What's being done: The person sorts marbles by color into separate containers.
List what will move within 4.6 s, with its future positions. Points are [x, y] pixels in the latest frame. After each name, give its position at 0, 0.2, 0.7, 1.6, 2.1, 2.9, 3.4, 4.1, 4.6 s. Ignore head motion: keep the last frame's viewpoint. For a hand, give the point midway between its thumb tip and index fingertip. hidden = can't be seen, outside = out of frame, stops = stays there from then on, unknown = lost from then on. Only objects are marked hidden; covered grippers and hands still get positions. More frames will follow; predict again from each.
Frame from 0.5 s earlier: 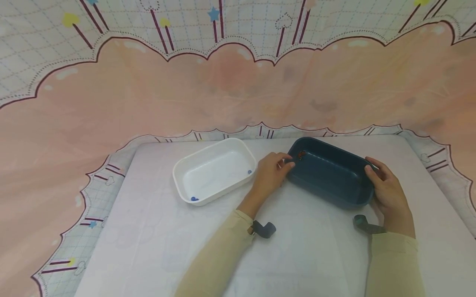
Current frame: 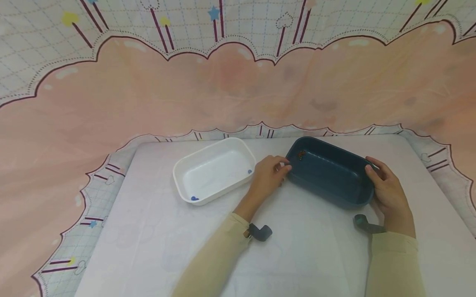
left hand: [285, 165] [283, 167] [280, 173] [277, 182] [276, 183] [276, 187] [276, 186] [278, 183] [279, 178]

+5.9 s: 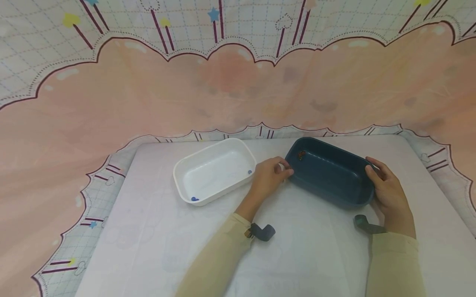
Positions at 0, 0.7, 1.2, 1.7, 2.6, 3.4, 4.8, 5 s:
amber glass marble: [290, 167] [297, 165] [298, 165] [298, 162] [350, 169] stops
left hand: [286, 168] [291, 166] [292, 165] [292, 164] [289, 164] [282, 170] [278, 178] [277, 178]

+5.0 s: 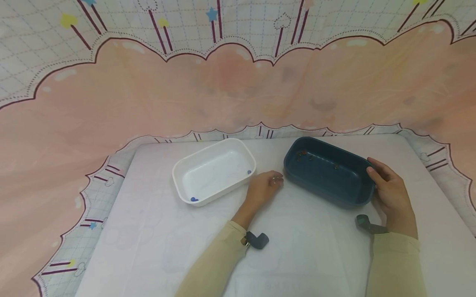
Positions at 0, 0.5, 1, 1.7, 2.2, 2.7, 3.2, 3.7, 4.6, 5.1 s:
amber glass marble: hidden hidden hidden hidden [282, 179] [282, 176] [281, 171] [285, 166] [294, 163] [296, 163]
left hand: [277, 178] [277, 179] [277, 181] [278, 182] [279, 180] [277, 177] [277, 172] [281, 167] [291, 164] [292, 165]

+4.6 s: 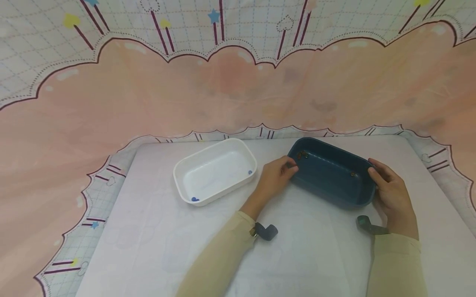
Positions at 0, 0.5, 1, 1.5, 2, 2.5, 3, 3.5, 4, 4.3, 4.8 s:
left hand: [292, 166] [293, 166] [293, 165] [288, 166] [280, 168] [277, 171] [274, 176] [274, 178] [274, 180] [274, 182] [274, 186]

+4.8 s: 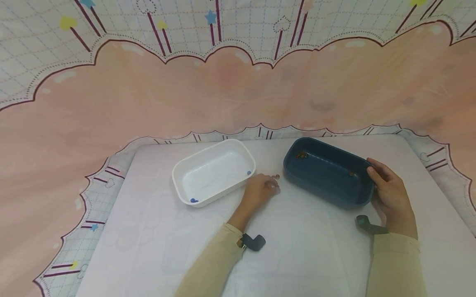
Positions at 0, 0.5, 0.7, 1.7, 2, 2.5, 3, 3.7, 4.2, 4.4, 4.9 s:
amber glass marble: [277, 177] [277, 177] [277, 177] [284, 175] [285, 171] [288, 167] [291, 162] [295, 161] [295, 161] hidden hidden
left hand: [273, 186] [274, 185] [275, 185] [281, 176] [281, 172] [284, 167] [287, 162] stops

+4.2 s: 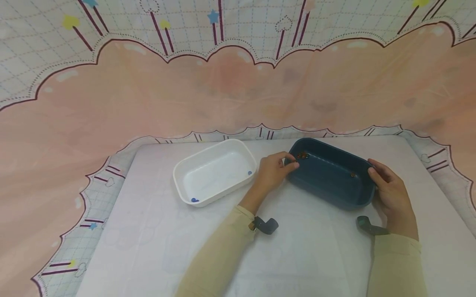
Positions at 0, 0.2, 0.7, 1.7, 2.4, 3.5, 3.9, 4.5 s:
left hand: [292, 162] [292, 160] [290, 161] [284, 163] [280, 168] [275, 175] stops

